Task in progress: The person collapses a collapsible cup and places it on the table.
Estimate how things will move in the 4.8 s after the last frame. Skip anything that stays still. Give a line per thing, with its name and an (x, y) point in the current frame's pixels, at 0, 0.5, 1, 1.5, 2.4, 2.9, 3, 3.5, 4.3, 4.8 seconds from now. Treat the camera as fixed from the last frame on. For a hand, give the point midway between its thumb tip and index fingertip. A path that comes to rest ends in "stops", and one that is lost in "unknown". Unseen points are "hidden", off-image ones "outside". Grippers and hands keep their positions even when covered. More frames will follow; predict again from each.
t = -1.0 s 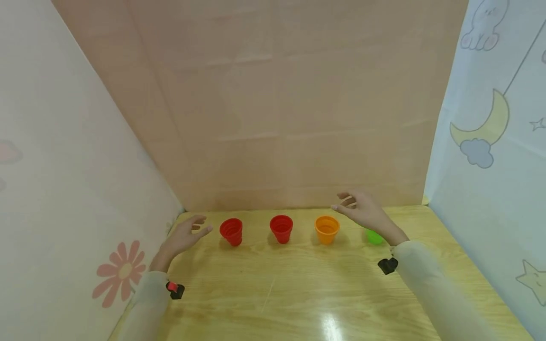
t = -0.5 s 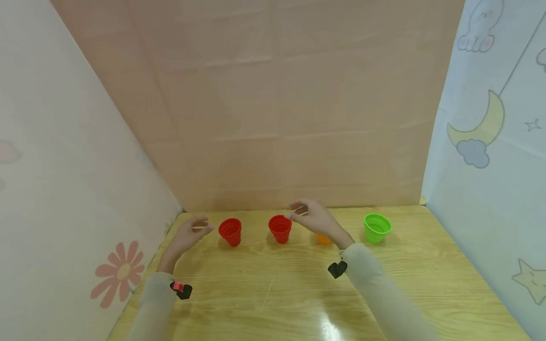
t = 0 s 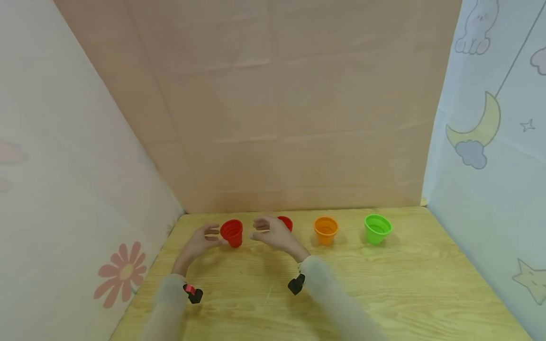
red collapsible cup: (232, 232) (232, 232) (232, 231) (232, 231) (231, 232) (232, 231) (234, 232) (245, 232) (281, 227) (306, 227)
left hand: (224, 235) (225, 237) (226, 237) (227, 234) (229, 234) (232, 235) (233, 235) (243, 236) (282, 229) (309, 230)
right hand: (254, 230) (235, 236) (236, 234) (235, 233) (235, 233) (237, 233) (238, 233) (251, 233) (291, 229) (318, 229)

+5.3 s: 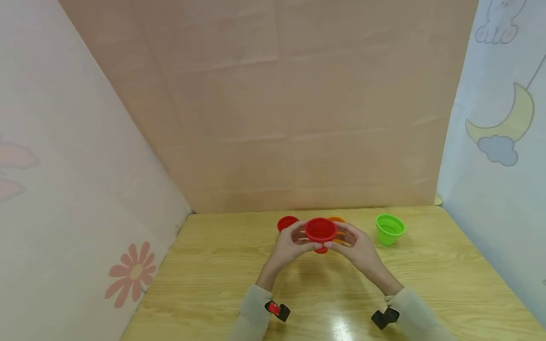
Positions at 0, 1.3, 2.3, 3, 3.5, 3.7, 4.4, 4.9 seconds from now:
red collapsible cup: (321, 234) (320, 248) (319, 253) (315, 250) (318, 249) (319, 251) (318, 253) (317, 255)
left hand: (324, 236) (323, 244) (315, 246) (313, 249) (315, 249) (317, 249) (316, 252) (316, 254)
right hand: (333, 236) (334, 241) (330, 248) (330, 248) (332, 248) (332, 250) (330, 254) (328, 254)

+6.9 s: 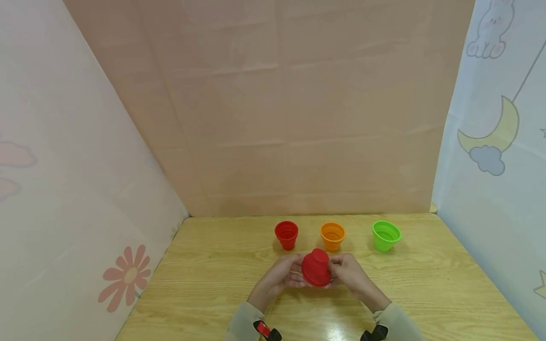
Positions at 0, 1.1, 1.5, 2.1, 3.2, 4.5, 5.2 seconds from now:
left hand: (313, 260) (312, 267) (308, 263) (311, 262) (313, 266) (315, 269) (319, 269)

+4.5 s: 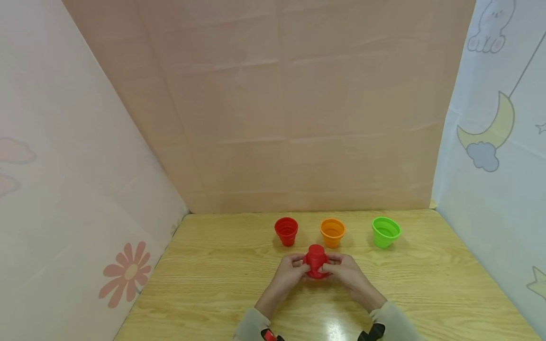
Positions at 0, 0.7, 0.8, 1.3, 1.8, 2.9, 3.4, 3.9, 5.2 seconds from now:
red collapsible cup: (317, 261) (318, 261) (317, 261) (314, 261) (314, 261) (315, 266) (315, 271) (315, 273) (315, 277)
right hand: (325, 265) (326, 265) (326, 265) (324, 261) (326, 260) (326, 262) (322, 265) (322, 266) (324, 277)

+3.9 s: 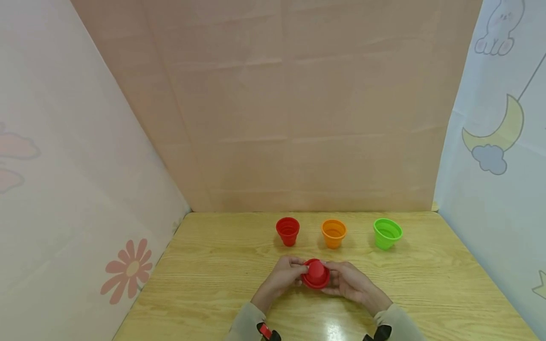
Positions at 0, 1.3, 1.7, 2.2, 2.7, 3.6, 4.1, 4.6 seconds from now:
right hand: (323, 267) (325, 278) (325, 279) (324, 277) (322, 269) (326, 271) (323, 271) (320, 272)

